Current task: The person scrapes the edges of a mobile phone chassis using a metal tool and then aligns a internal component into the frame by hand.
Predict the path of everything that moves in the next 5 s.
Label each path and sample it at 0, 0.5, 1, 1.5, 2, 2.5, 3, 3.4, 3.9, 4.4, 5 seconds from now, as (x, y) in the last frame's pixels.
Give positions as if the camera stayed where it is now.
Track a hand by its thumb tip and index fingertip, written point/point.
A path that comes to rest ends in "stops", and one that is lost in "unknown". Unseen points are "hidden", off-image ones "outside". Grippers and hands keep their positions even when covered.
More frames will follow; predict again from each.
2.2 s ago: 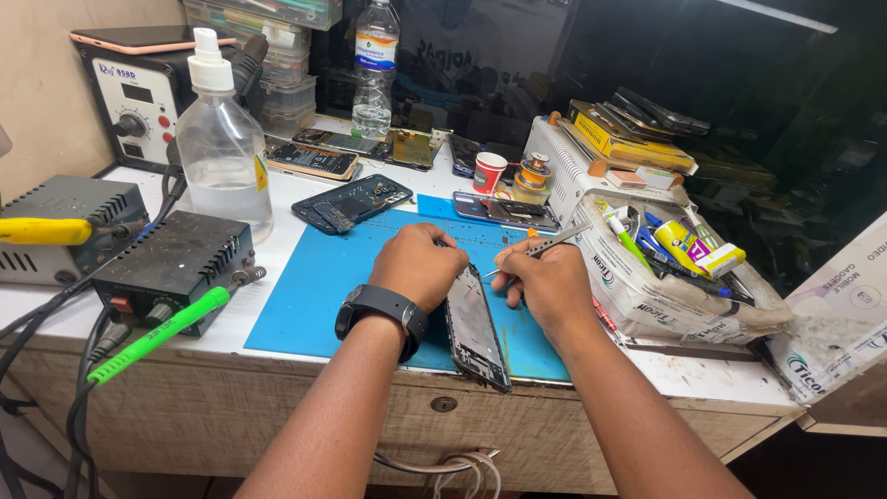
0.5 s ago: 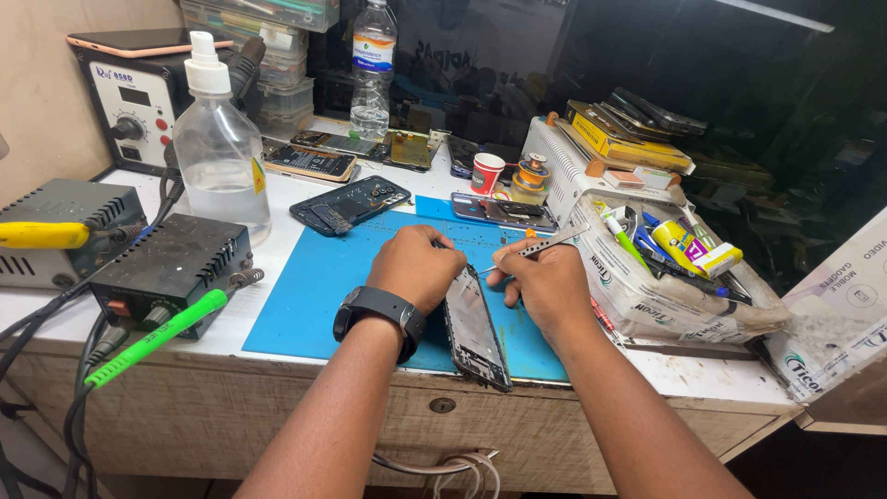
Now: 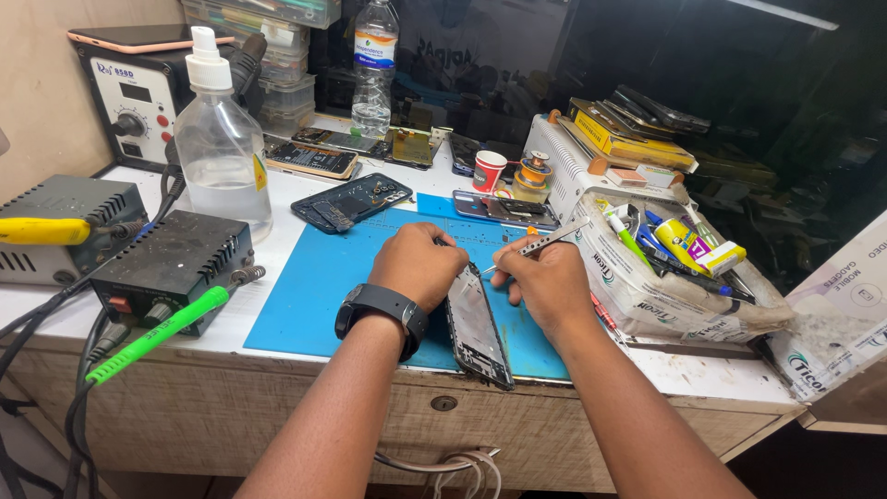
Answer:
slim perforated metal tool: (535, 247) (536, 248) (536, 247) (540, 246) (541, 246) (555, 244) (561, 241) (548, 253) stops
right hand: (500, 256)/(500, 263) (498, 257)/(499, 260) (501, 260)/(497, 256) (504, 257)/(500, 252) (504, 257)/(500, 259) (515, 248)/(513, 256) (520, 227)/(512, 247) (505, 264)/(512, 266) (498, 264)/(508, 269) (499, 261)/(514, 272) (500, 264)/(505, 256)

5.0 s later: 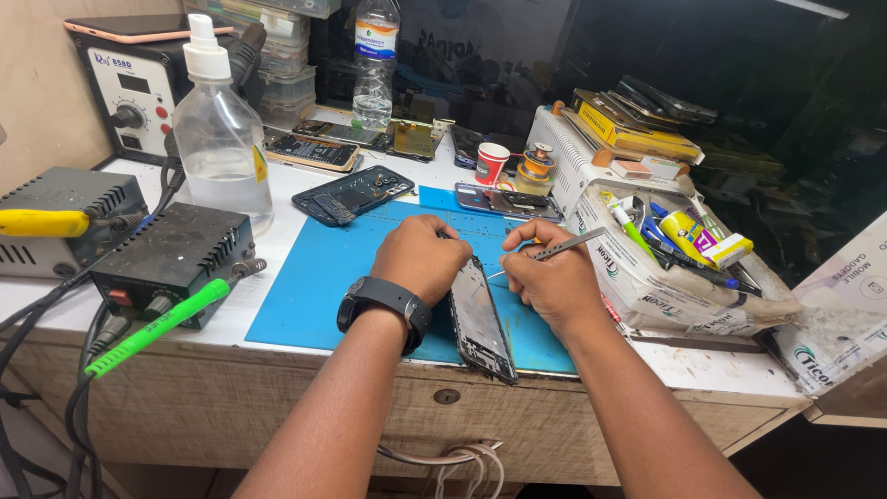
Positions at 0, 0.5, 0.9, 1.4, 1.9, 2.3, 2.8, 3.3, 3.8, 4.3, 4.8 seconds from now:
right hand: (503, 258)/(508, 250) (501, 257)/(495, 254) (500, 260)/(489, 253) (504, 262)/(491, 255) (504, 263)/(487, 256) (500, 260)/(483, 253) (497, 250)/(504, 243) (506, 260)/(506, 258) stops

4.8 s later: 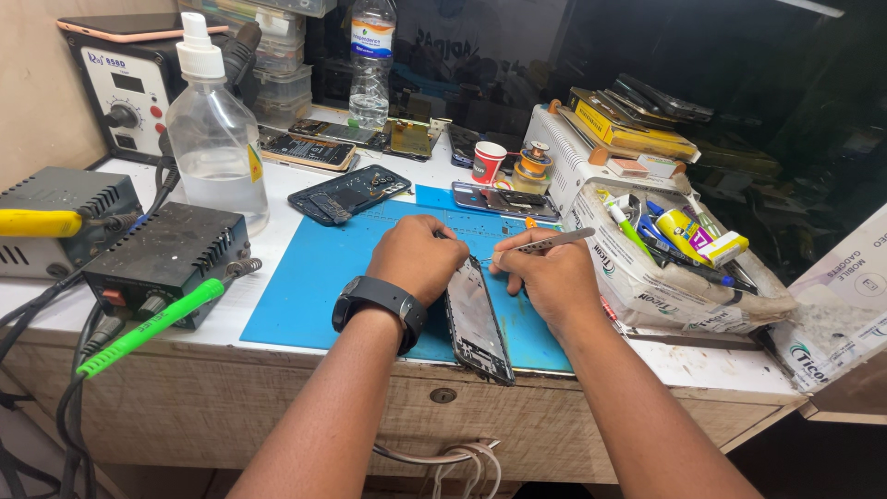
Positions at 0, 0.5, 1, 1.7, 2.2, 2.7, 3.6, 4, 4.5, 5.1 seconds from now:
black and silver phone chassis: (474, 317) (475, 317) (475, 317) (476, 318) (475, 314) (472, 312) (485, 283) (515, 208) (447, 217) (445, 224)
slim perforated metal tool: (539, 245) (538, 246) (544, 244) (550, 238) (545, 246) (537, 243) (560, 235) (624, 216) (551, 249) (561, 270)
left hand: (461, 250)/(454, 253) (461, 251)/(455, 254) (461, 251)/(455, 254) (461, 251)/(455, 252) (471, 247)/(467, 248) (467, 241)/(462, 247) (426, 235)/(427, 196) (502, 266)/(455, 148) (498, 264)/(449, 161) (455, 261)/(459, 186)
right hand: (500, 256)/(499, 253) (500, 256)/(500, 254) (503, 251)/(499, 246) (510, 244)/(508, 245) (502, 234)/(496, 245) (501, 228)/(493, 219) (519, 229)/(536, 215) (574, 183)/(594, 185) (508, 229)/(527, 236) (576, 230)/(516, 239)

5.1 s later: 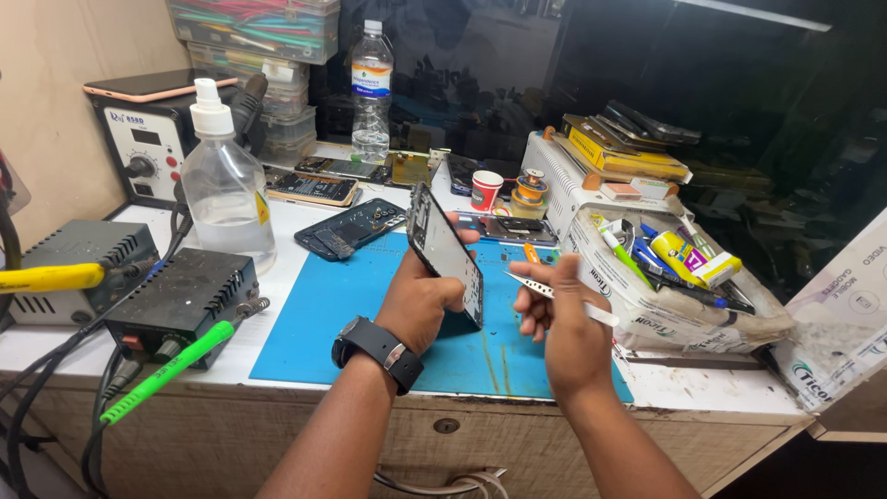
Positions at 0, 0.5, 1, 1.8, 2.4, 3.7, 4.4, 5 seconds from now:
slim perforated metal tool: (559, 297) (555, 308) (554, 308) (548, 308) (550, 309) (567, 303) (598, 295) (598, 294)
left hand: (455, 291)/(457, 218) (459, 299)/(465, 251) (449, 284)/(435, 228) (449, 281)/(430, 228) (451, 280)/(430, 230) (452, 287)/(449, 225) stops
right hand: (570, 257)/(514, 267) (519, 303)/(523, 302) (513, 309)/(518, 317) (511, 307)/(514, 311) (514, 311)/(512, 300) (532, 289)/(526, 285) (592, 281)/(577, 270) (635, 263)/(566, 275)

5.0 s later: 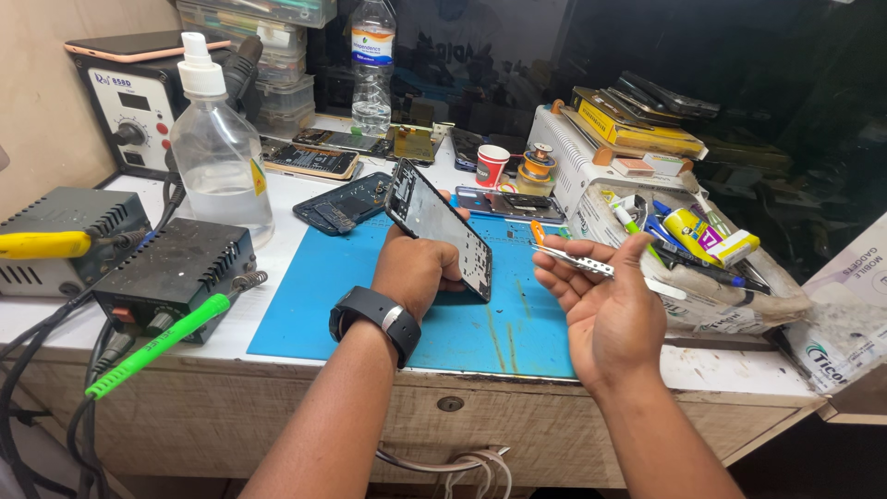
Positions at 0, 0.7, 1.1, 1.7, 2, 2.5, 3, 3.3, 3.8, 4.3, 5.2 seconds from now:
slim perforated metal tool: (606, 270) (617, 245) (620, 245) (626, 240) (624, 244) (619, 249) (617, 249) (617, 249) (622, 250) (619, 250) (619, 241)
right hand: (647, 238)/(573, 251) (575, 224)/(581, 232) (622, 213)/(580, 236) (627, 211)/(566, 243) (634, 214)/(571, 251) (649, 214)/(572, 252) (635, 215)/(571, 252) (635, 215)/(571, 251) (647, 216)/(576, 248) (653, 216)/(575, 249) (566, 235)/(563, 223)

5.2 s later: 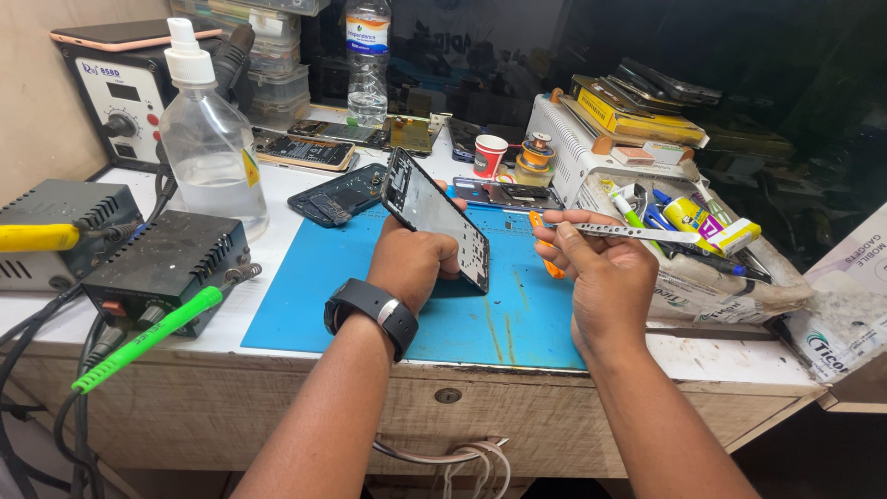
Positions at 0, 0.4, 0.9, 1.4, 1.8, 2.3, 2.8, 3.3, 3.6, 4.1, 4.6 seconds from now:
slim perforated metal tool: (619, 231) (616, 245) (618, 231) (594, 233) (568, 239) (569, 258) (557, 266) stops
right hand: (565, 226)/(562, 214) (561, 224)/(561, 215) (557, 218)/(551, 221) (544, 229)/(541, 230) (517, 243)/(518, 247) (513, 266)/(528, 267) (507, 277)/(516, 280) stops

